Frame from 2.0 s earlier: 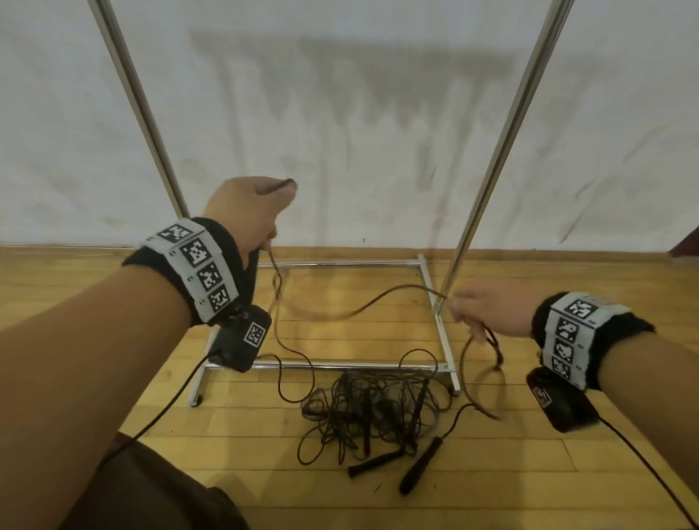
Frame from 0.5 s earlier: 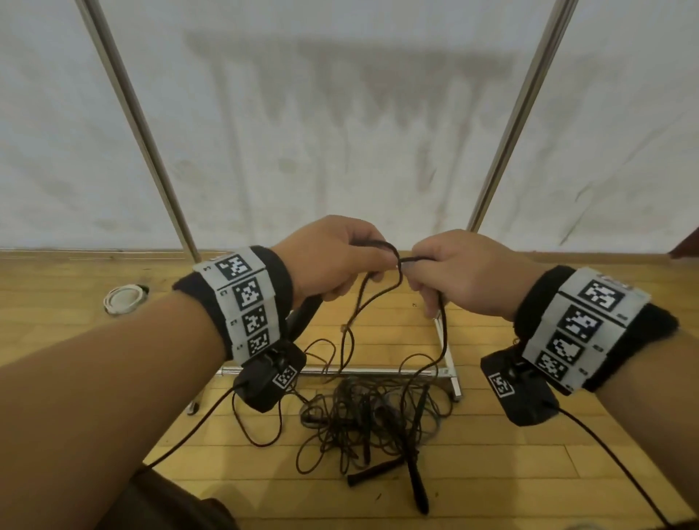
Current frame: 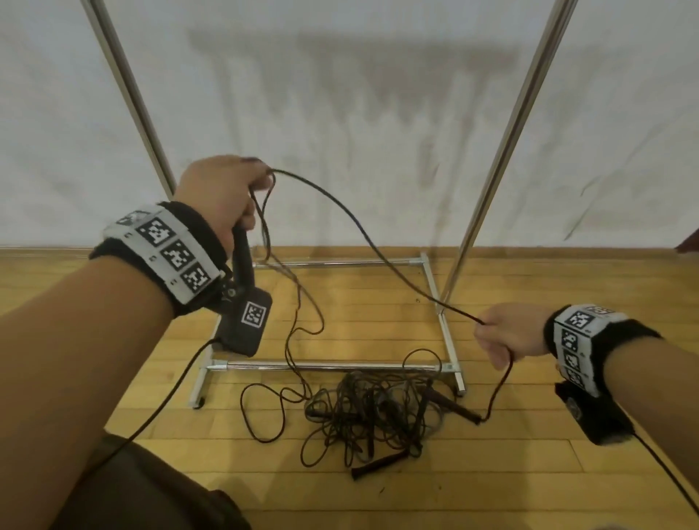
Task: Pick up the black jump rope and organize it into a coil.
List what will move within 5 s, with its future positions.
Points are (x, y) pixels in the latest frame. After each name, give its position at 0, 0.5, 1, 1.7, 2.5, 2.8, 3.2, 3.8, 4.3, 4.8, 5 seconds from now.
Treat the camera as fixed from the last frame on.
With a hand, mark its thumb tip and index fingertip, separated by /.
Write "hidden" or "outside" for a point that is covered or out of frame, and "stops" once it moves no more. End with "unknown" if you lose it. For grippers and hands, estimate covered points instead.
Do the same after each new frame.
black jump rope: (297, 284) (390, 293) (333, 248) (375, 283) (372, 271) (327, 220) (347, 207) (400, 272) (403, 234) (394, 283) (389, 290)
left hand: (261, 170)/(263, 172) (400, 264)/(402, 263) (338, 166)/(338, 173) (412, 295)/(411, 261) (390, 214)/(398, 232) (266, 148)/(285, 141) (290, 163)/(311, 151) (412, 224)/(437, 211) (367, 172)/(380, 166) (394, 312)/(400, 282) (366, 310)/(369, 297)
right hand: (476, 327)/(488, 349) (413, 258)/(421, 281) (433, 284)/(439, 305) (408, 233)/(403, 253) (401, 225)/(388, 268) (450, 269)/(458, 295) (578, 142)/(568, 146) (388, 268)/(378, 271) (420, 212)/(409, 239) (391, 251)/(393, 268) (404, 274)/(412, 277)

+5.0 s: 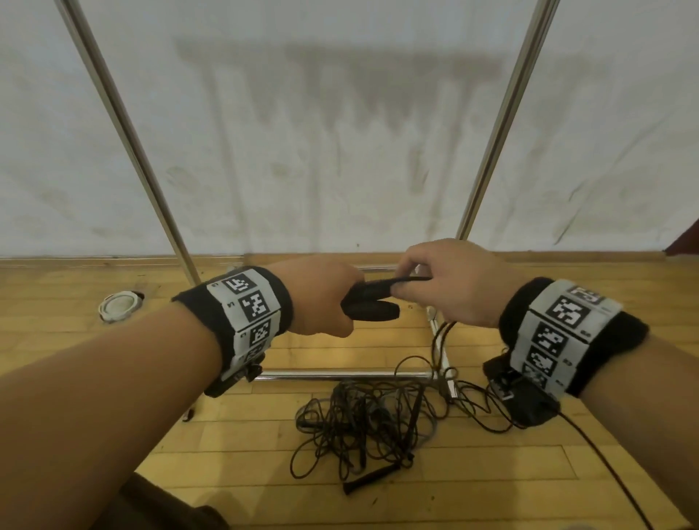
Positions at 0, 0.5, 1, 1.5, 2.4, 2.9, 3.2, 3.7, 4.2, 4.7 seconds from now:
black jump rope: (374, 301) (389, 281) (357, 260) (402, 317) (365, 258) (410, 331) (431, 297) (366, 262) (411, 330) (376, 203)
left hand: (351, 321)/(353, 307) (396, 309)/(382, 291) (350, 276)/(333, 267) (383, 327)/(386, 314) (354, 278)/(350, 269) (389, 336)/(397, 319) (420, 325)/(429, 298) (347, 277)/(345, 267) (390, 338)/(403, 313) (383, 227)/(378, 193)
right hand: (387, 284)/(396, 287) (414, 265)/(404, 282) (400, 289)/(403, 305) (420, 269)/(431, 285) (393, 290)/(402, 319) (418, 272)/(425, 283) (417, 255)/(421, 276) (384, 293)/(399, 319) (410, 279)/(418, 283) (418, 258)/(420, 301)

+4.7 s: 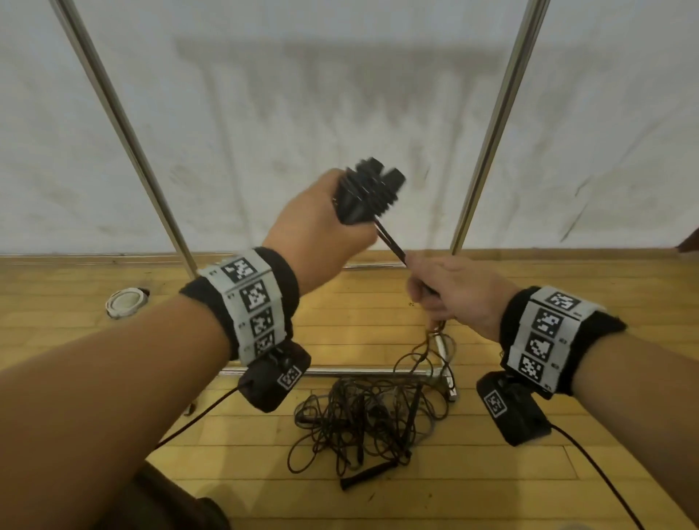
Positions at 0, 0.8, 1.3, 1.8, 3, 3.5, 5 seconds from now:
black jump rope: (364, 199) (380, 224) (384, 218) (366, 215) (391, 230) (368, 238) (373, 235)
left hand: (370, 223)/(365, 189) (378, 258)/(377, 230) (385, 250)/(379, 221) (356, 241)/(340, 240) (371, 258)/(333, 196) (384, 232)/(400, 262) (387, 237)/(383, 250)
right hand: (406, 254)/(409, 297) (372, 267)/(360, 274) (386, 251)/(383, 274) (387, 276)/(395, 294) (404, 225)/(411, 270) (377, 238)/(373, 277) (377, 257)/(377, 285)

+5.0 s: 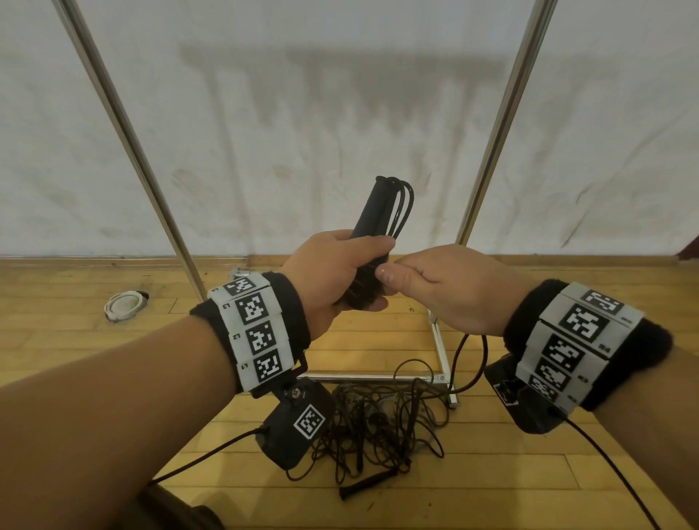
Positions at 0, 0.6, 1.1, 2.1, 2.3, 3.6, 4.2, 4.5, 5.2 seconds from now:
black jump rope: (376, 243) (367, 265) (366, 238) (366, 289) (372, 283) (375, 349) (363, 268) (370, 256) (391, 358)
left hand: (390, 245)/(386, 257) (386, 230)/(380, 269) (384, 254)/(386, 248) (375, 312)/(373, 302) (401, 297)/(394, 294) (388, 358)/(379, 348) (391, 241)/(382, 267) (382, 231)/(389, 253) (407, 378)/(398, 357)
right hand: (380, 266)/(379, 293) (389, 262)/(406, 288) (398, 280)/(411, 304) (386, 300)/(387, 305) (399, 288)/(398, 297) (386, 306)/(391, 315) (404, 276)/(404, 290) (414, 273)/(411, 287) (396, 303)/(398, 310)

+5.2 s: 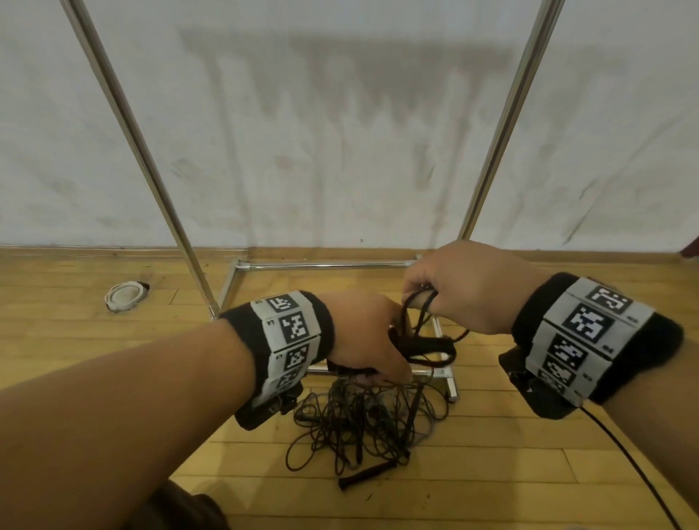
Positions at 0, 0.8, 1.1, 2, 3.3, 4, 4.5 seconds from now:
black jump rope: (393, 350) (356, 251) (360, 242) (358, 261) (366, 280) (387, 275) (378, 254)
left hand: (409, 370)/(400, 349) (384, 217)/(378, 251) (379, 225)/(381, 246) (382, 245)/(381, 250) (395, 258)/(386, 267) (416, 236)/(416, 262) (393, 211)/(400, 237)
right hand: (399, 294)/(402, 302) (421, 258)/(422, 279) (424, 263)/(426, 284) (408, 263)/(418, 281) (402, 253)/(407, 268) (427, 255)/(419, 268) (470, 213)/(426, 202)

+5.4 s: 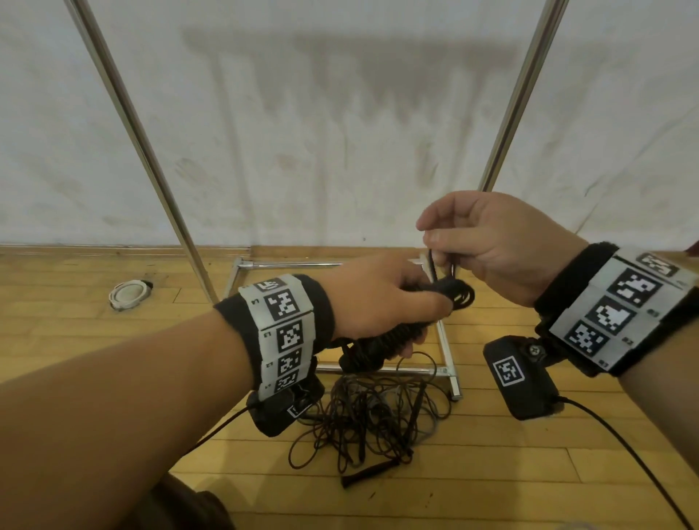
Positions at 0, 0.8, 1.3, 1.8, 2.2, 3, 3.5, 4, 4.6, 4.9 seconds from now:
black jump rope: (400, 328) (388, 272) (398, 263) (394, 252) (396, 249) (394, 265) (386, 272) (383, 254) (388, 242) (392, 232)
left hand: (446, 301)/(434, 312) (409, 236)/(407, 248) (417, 230)/(415, 237) (411, 208)/(408, 209) (406, 199)/(412, 209) (418, 221)/(412, 210) (421, 238)/(423, 243) (417, 222)/(422, 223) (408, 226)/(404, 217) (410, 220)/(401, 206)
right hand: (431, 240)/(420, 231) (452, 206)/(445, 189) (450, 208)/(423, 224) (452, 193)/(436, 188) (438, 208)/(418, 213) (442, 221)/(405, 209) (416, 213)/(404, 206) (414, 200)/(412, 201) (431, 209)/(428, 213) (426, 214)/(428, 203)

